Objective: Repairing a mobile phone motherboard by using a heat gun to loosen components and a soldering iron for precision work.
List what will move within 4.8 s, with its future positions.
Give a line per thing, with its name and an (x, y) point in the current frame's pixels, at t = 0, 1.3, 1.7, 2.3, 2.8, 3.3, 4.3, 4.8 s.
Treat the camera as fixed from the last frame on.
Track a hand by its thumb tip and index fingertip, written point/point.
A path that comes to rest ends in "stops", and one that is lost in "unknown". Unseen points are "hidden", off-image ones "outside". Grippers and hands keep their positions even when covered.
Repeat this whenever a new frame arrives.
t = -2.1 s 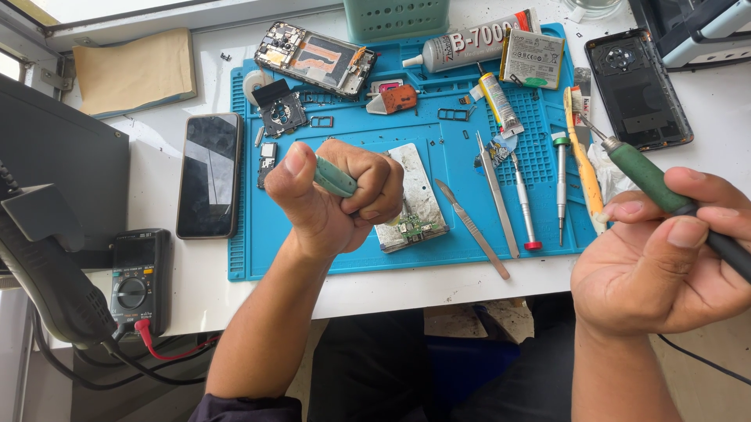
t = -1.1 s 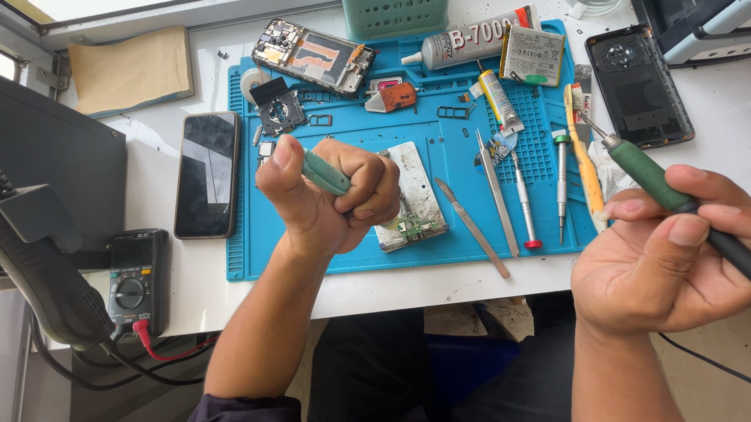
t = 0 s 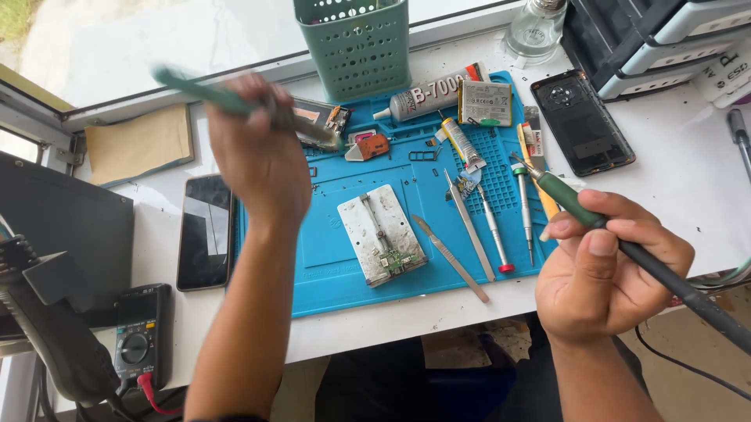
green and black soldering iron: (610, 232) (644, 216) (641, 229) (665, 242) outside outside (542, 203) (573, 241)
teal-handled cleaning brush: (249, 109) outside outside outside outside outside hidden hidden
thin solder wire: hidden hidden hidden hidden hidden outside (389, 179) (372, 251)
left hand: (241, 101)/(256, 96) outside outside outside outside outside (372, 184)/(379, 194) (361, 247)/(356, 258)
right hand: (604, 232)/(621, 229) (648, 222)/(669, 221) (636, 231)/(652, 226) (651, 243)/(668, 234) outside outside unknown

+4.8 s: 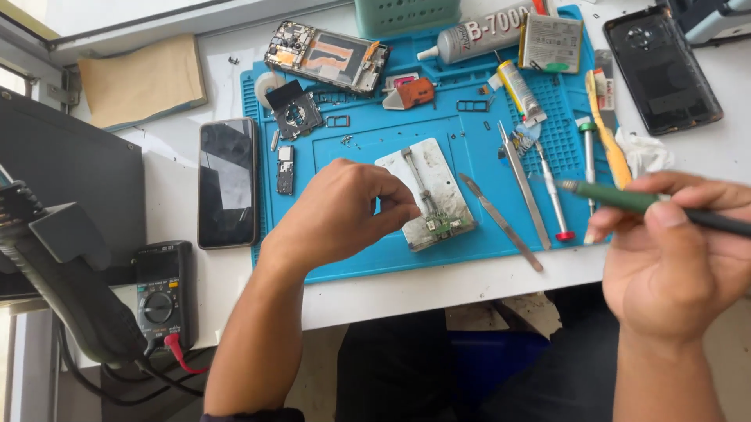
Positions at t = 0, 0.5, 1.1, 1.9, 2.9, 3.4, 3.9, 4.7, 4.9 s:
green and black soldering iron: (675, 211) (566, 231) (538, 243) (529, 244) (528, 245) (528, 246) (529, 248) (520, 269) (520, 269)
right hand: (657, 215)/(679, 208) (537, 229)/(561, 224) (508, 241)/(529, 235) (498, 243)/(519, 236) (498, 244)/(518, 237) (498, 245)/(518, 237) (497, 246)/(517, 239) (487, 264)/(512, 256) (489, 262)/(513, 255)

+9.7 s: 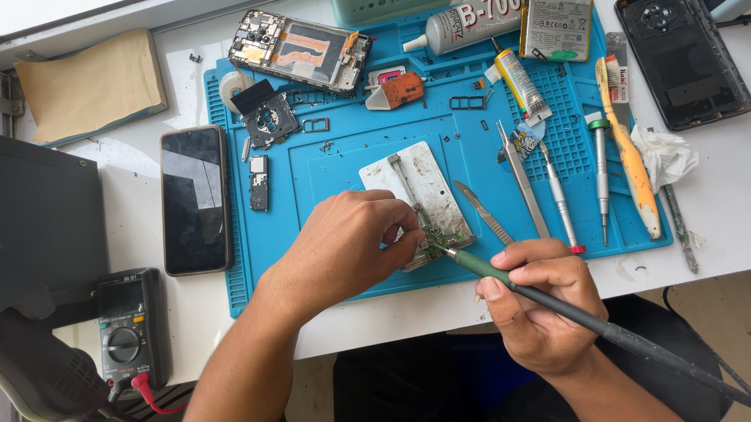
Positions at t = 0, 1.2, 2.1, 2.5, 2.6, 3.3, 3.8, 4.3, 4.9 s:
green and black soldering iron: (528, 291) (517, 304) (512, 310) (513, 313) (511, 316) (511, 313) (520, 307) stops
thin solder wire: (427, 238) (417, 208) (403, 187) (390, 165) (379, 156) (344, 124) (359, 117) stops
left hand: (413, 233)/(404, 242) (406, 197)/(396, 207) (395, 180)/(388, 187) (380, 161)/(378, 164) (371, 154)/(371, 157) (331, 120)/(332, 125) (332, 115)/(336, 94) (394, 186)/(400, 166) (393, 185)/(403, 167)
right hand: (490, 283)/(520, 277) (486, 297)/(515, 292) (480, 297)/(505, 296) (479, 300)/(504, 297) (475, 302)/(502, 299) (476, 303)/(499, 301) (484, 299)/(502, 290) (487, 296)/(497, 281) (485, 296)/(492, 284)

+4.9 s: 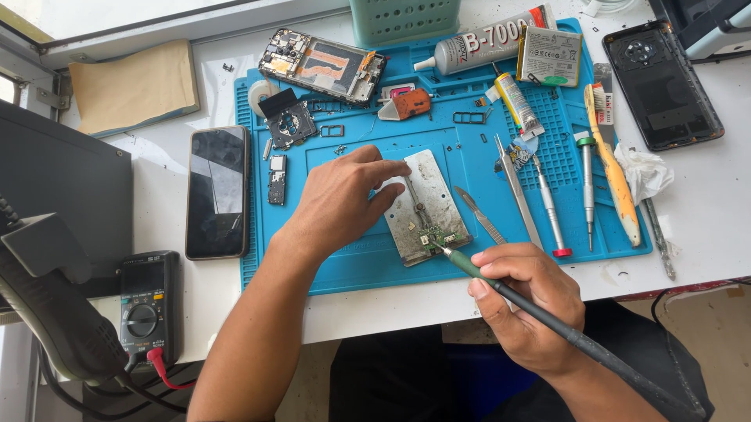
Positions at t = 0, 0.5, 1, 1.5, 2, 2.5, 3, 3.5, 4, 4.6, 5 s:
green and black soldering iron: (510, 293) (511, 295) (511, 294) (510, 292) (511, 293) (511, 295) (511, 295) (523, 278) (526, 259) (526, 250) (527, 252)
right hand: (478, 285)/(485, 275) (479, 287)/(486, 277) (480, 286)/(487, 276) (477, 283)/(484, 273) (478, 285)/(486, 275) (481, 287)/(489, 279) (482, 288)/(492, 281) (490, 277)/(496, 275) (493, 262)/(494, 263) (498, 255)/(497, 253) (497, 255)/(496, 255)

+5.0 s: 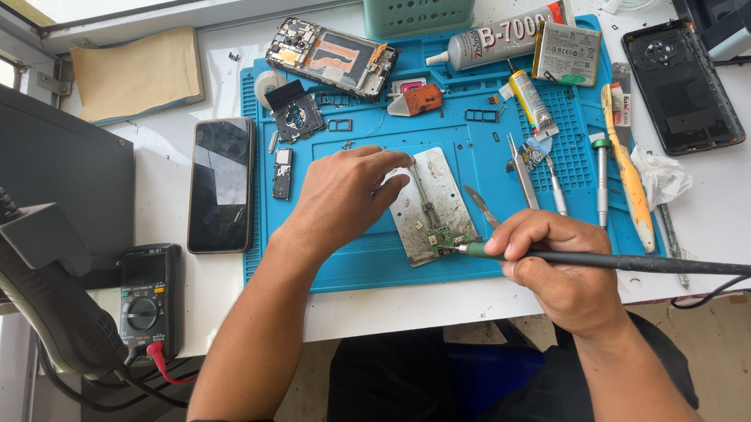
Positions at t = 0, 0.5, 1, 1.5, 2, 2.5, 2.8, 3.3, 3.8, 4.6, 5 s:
green and black soldering iron: (540, 256) (534, 249) (537, 237) (533, 238) (538, 236) (537, 240) (536, 245) (544, 254) (539, 254) (543, 266) (540, 265)
right hand: (508, 258)/(508, 258) (502, 255)/(502, 251) (503, 244)/(502, 240) (503, 251)/(505, 246) (510, 251)/(511, 246) (506, 254)/(508, 251) (505, 255)/(508, 258) (514, 249)/(521, 248) (505, 251)/(511, 246) (501, 258)/(508, 257) (503, 259)/(508, 258)

